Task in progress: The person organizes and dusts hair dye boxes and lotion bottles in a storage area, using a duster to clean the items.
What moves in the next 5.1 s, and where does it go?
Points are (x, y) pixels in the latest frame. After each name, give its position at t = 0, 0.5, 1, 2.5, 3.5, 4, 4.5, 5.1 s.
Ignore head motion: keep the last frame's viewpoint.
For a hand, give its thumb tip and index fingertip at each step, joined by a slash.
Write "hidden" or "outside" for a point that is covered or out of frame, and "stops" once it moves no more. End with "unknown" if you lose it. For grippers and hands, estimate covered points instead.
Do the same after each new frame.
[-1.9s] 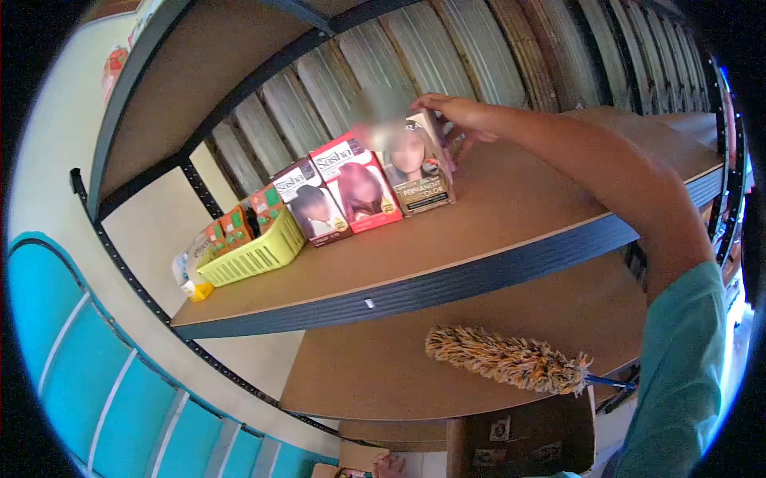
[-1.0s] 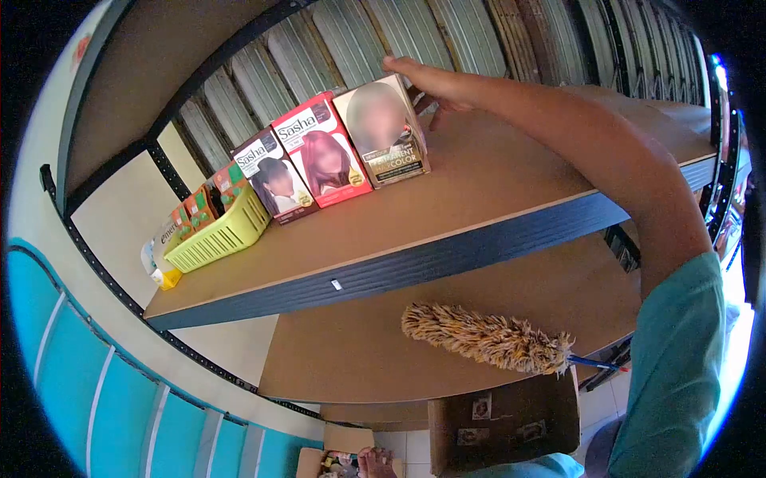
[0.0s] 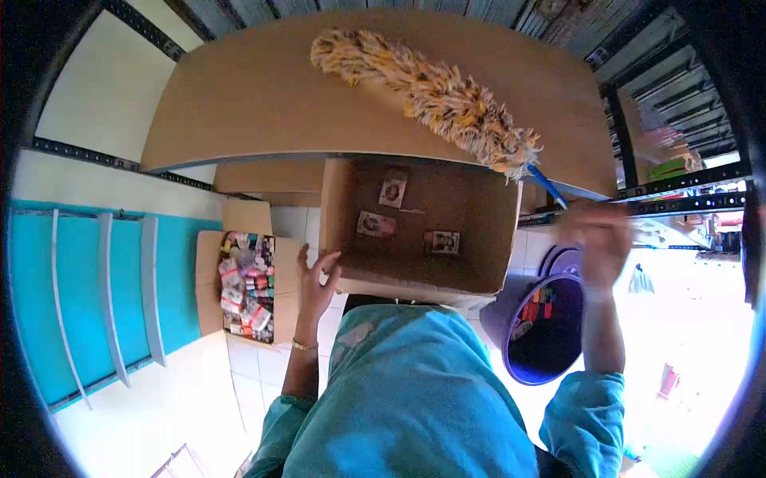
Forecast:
orange feather duster with blue handle: (440, 102) (440, 102) (440, 102) (447, 127) (358, 240) (431, 194) (355, 236) (420, 188)
dark brown Miranda hair dye box: (442, 243) (442, 243) (440, 247) (293, 316) (241, 326) (297, 301) (287, 307) (297, 294)
left hand: (335, 269)/(334, 256) (360, 285)/(346, 249) (361, 284)/(344, 250) (271, 335)/(289, 289) (280, 329)/(278, 289) (323, 302)/(286, 274) (269, 305)/(274, 256) (259, 288)/(281, 239)
right hand: (596, 245)/(581, 224) (449, 233)/(446, 223) (446, 236)/(443, 228) (488, 184)/(494, 158) (485, 306)/(478, 284) (539, 299)/(540, 271) (499, 311)/(499, 289) (512, 319)/(511, 297)

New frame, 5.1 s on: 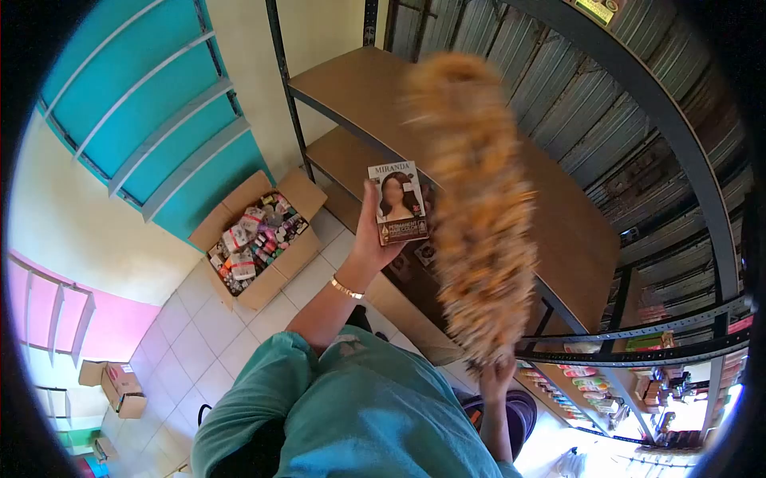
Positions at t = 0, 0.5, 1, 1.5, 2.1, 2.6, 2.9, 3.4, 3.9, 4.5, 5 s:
orange feather duster with blue handle: (481, 221) (443, 241) (498, 236) (444, 216) (486, 196) (508, 193) (513, 198) stops
dark brown Miranda hair dye box: (399, 203) (389, 217) (407, 213) (391, 218) (416, 136) (443, 144) (541, 130) (657, 42) (642, 34) stops
left hand: (371, 187)/(405, 177) (370, 191)/(415, 185) (380, 184)/(427, 188) (393, 196)/(409, 184) (405, 120)/(440, 128) (434, 133)/(448, 134) (537, 118)/(553, 110) (450, 75)/(440, 46) (413, 95)/(398, 70) (415, 111)/(402, 76) (352, 164)/(352, 154)
right hand: (483, 357)/(492, 337) (482, 361)/(487, 343) (491, 355)/(499, 336) (497, 342)/(499, 321) (476, 306)/(488, 289) (533, 253)/(550, 237) (574, 183)/(587, 143) (669, 51)/(673, 54) (651, 40)/(652, 44) (654, 45)/(659, 46) (471, 276)/(467, 260)

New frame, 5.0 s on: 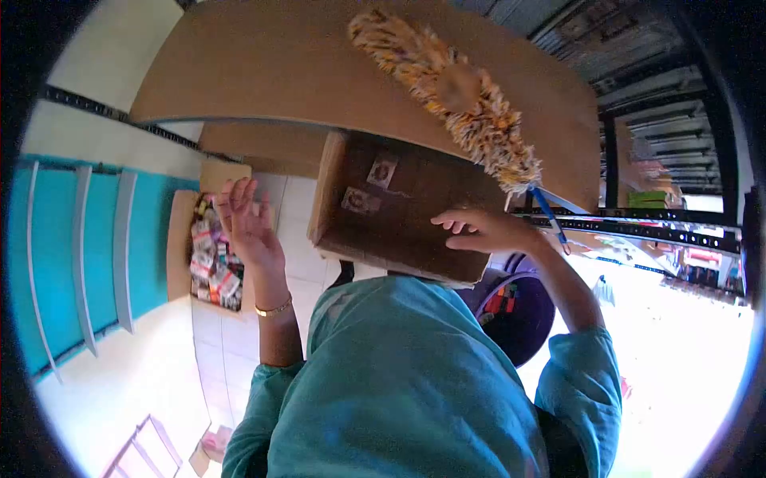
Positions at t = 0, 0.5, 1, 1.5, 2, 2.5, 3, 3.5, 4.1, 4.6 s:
orange feather duster with blue handle: (461, 98) (461, 98) (461, 98) (461, 98) (460, 105) (433, 95) (415, 138) (390, 123) (456, 106) (349, 162)
pink Miranda hair dye box: (382, 171) (382, 171) (377, 179) (359, 201) (328, 155) (275, 149) (305, 170) (285, 146) (292, 136) (285, 144)
left hand: (237, 204)/(229, 184) (257, 269)/(252, 257) (267, 280)/(262, 270) (319, 198)/(364, 180) (280, 150)/(335, 119) (241, 158)/(285, 114) (319, 181)/(298, 134) (267, 148)/(292, 115) (257, 143)/(295, 97) (249, 136)/(297, 96)
right hand: (448, 246)/(436, 219) (387, 195)/(387, 188) (382, 175)/(380, 163) (359, 219)/(382, 178) (502, 177)/(510, 153) (476, 218)/(481, 213) (525, 232)/(524, 213) (493, 246)/(498, 237) (492, 235)/(490, 223) (468, 255)/(465, 237)

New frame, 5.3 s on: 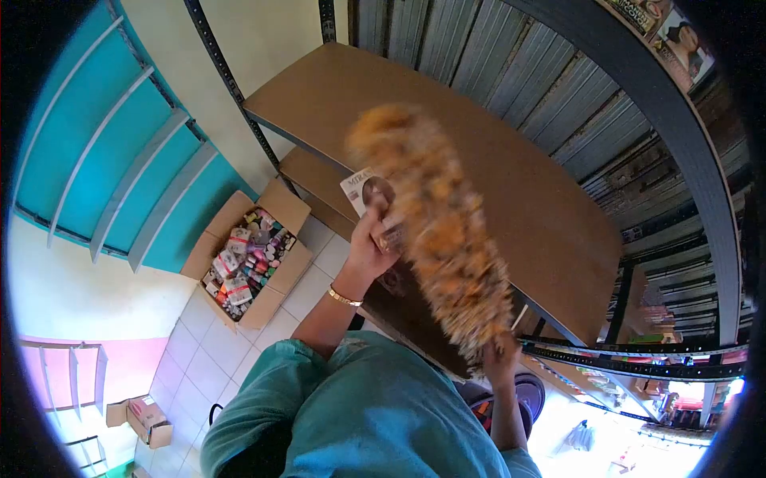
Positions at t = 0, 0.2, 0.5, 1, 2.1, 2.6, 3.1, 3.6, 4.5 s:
orange feather duster with blue handle: (440, 233) (463, 229) (430, 259) (516, 266) (531, 217) (538, 228) stops
pink Miranda hair dye box: (372, 206) (379, 219) (387, 219) (468, 229) (484, 217) (649, 299) hidden (698, 73) (696, 67)
left hand: (367, 201)/(399, 187) (364, 224)/(385, 205) (371, 243)/(385, 212) (462, 227)/(477, 224) (468, 205)/(474, 212) (578, 294)/(593, 218) unknown
right hand: (487, 347)/(491, 333) (490, 346)/(498, 332) (478, 351)/(491, 335) (501, 371)/(508, 362) (550, 277)/(564, 263) (684, 338)/(716, 286) unknown

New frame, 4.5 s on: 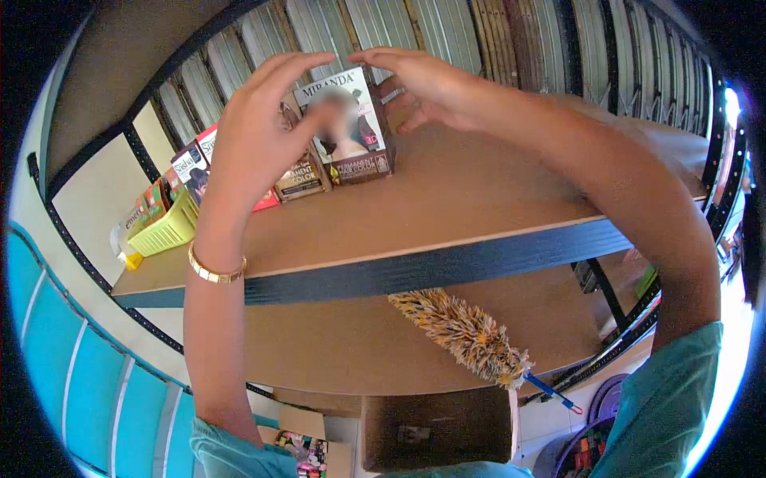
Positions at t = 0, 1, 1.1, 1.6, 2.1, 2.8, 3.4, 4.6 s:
orange feather duster with blue handle: (469, 336) (469, 336) (469, 336) (469, 336) (469, 336) (463, 339) (405, 416) (471, 388)
pink Miranda hair dye box: (414, 434) (414, 434) (414, 434) (411, 430) (407, 425) (380, 391) hidden (401, 377)
left hand: (323, 100)/(330, 62) (340, 467)/(341, 461) (333, 475)/(333, 469) outside (362, 438)/(386, 428) (326, 403)/(359, 390) (383, 417)/(392, 406) (390, 394)/(410, 383)
right hand: (368, 55)/(355, 65) (426, 438)/(423, 427) (423, 439)/(419, 428) (401, 441)/(401, 428) (372, 456)/(386, 427) (479, 410)/(478, 387) outside/(455, 473) outside/(474, 466)

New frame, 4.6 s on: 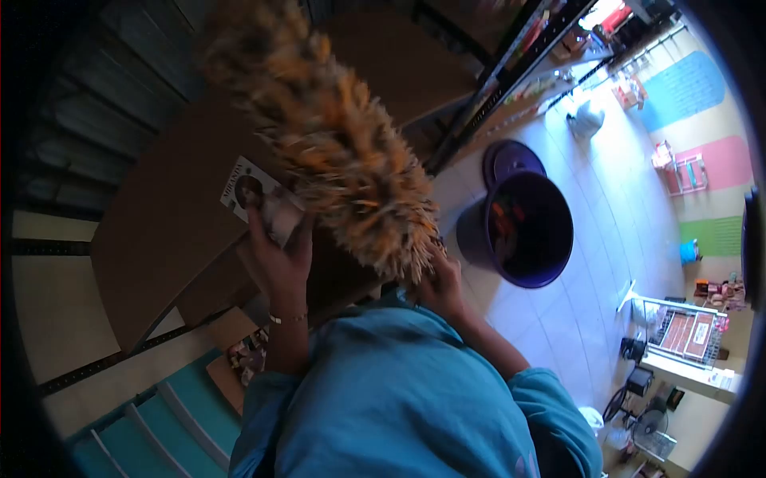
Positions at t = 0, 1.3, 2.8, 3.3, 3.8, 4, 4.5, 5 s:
orange feather duster with blue handle: (341, 149) (303, 160) (270, 90) stops
pink Miranda hair dye box: (262, 201) (246, 194) hidden hidden hidden hidden hidden hidden
left hand: (244, 211)/(263, 187) (215, 221)/(215, 201) unknown
right hand: (414, 279)/(407, 248) (431, 235)/(417, 209) unknown

